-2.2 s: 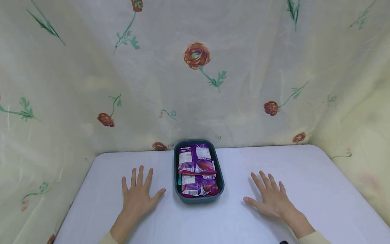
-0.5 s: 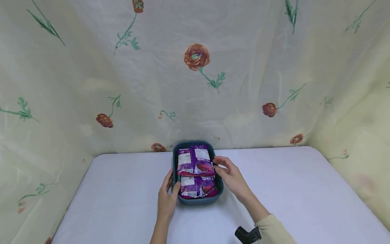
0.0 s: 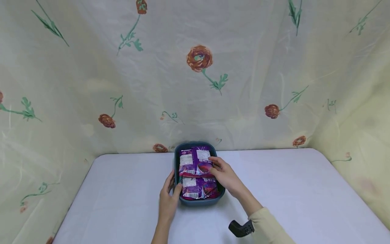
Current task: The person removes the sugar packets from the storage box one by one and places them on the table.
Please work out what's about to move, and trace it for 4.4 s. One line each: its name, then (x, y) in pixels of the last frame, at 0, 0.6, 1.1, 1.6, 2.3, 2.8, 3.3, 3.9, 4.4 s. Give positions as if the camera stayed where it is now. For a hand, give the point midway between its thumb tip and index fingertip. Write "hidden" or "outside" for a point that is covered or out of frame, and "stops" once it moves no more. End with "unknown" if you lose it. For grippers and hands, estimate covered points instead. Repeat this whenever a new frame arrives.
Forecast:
purple candy packet: (197, 163) (196, 162) (194, 162) (194, 162) (197, 163) (198, 165) (201, 166) (203, 166) (209, 163)
right hand: (215, 160) (214, 157) (212, 157) (212, 154) (214, 155) (216, 156) (221, 158) (223, 157) (227, 156)

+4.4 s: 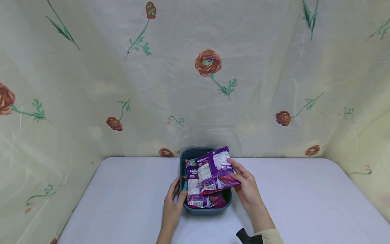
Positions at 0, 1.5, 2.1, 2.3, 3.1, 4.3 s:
purple candy packet: (216, 170) (227, 169) (233, 169) (236, 168) (246, 168) (242, 175)
right hand: (234, 163) (245, 161) (251, 160) (254, 160) (263, 161) (260, 169)

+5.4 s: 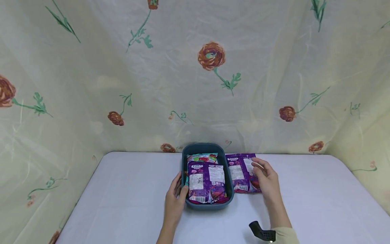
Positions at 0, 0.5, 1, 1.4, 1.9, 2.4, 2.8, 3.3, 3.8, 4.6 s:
purple candy packet: (207, 182) (207, 182) (207, 182) (205, 182) (204, 182) (202, 179) (202, 178) (201, 177) (204, 175) (216, 164)
right hand: (257, 159) (239, 159) (219, 166) (216, 169) (214, 171) (214, 172) (212, 172) (212, 170) (216, 168) (230, 159)

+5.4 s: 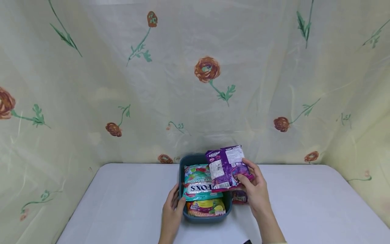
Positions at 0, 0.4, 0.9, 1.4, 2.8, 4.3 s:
purple candy packet: (228, 169) (233, 166) (236, 166) (239, 166) (254, 165) (271, 170)
right hand: (245, 162) (249, 161) (252, 161) (257, 161) (270, 162) (288, 166)

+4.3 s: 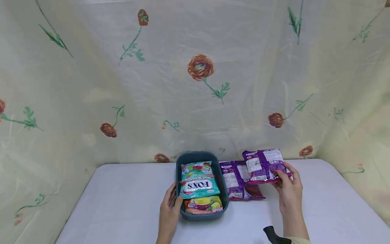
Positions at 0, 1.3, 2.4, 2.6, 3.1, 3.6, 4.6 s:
purple candy packet: (266, 166) (267, 175) stops
right hand: (283, 161) (284, 171) (273, 165) (258, 165) (236, 168) (229, 169) (215, 171)

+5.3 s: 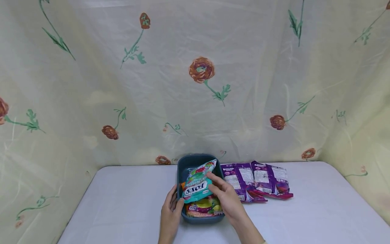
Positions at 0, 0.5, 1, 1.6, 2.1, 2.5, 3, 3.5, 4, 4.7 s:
teal Fox's mint candy packet: (200, 182) (200, 182) (199, 182) (201, 181) (201, 181) (206, 178) (208, 177) (213, 181) (217, 186) (225, 191)
right hand: (216, 174) (218, 174) (217, 173) (219, 173) (221, 173) (225, 172) (228, 172) (232, 175) (236, 180) (246, 185)

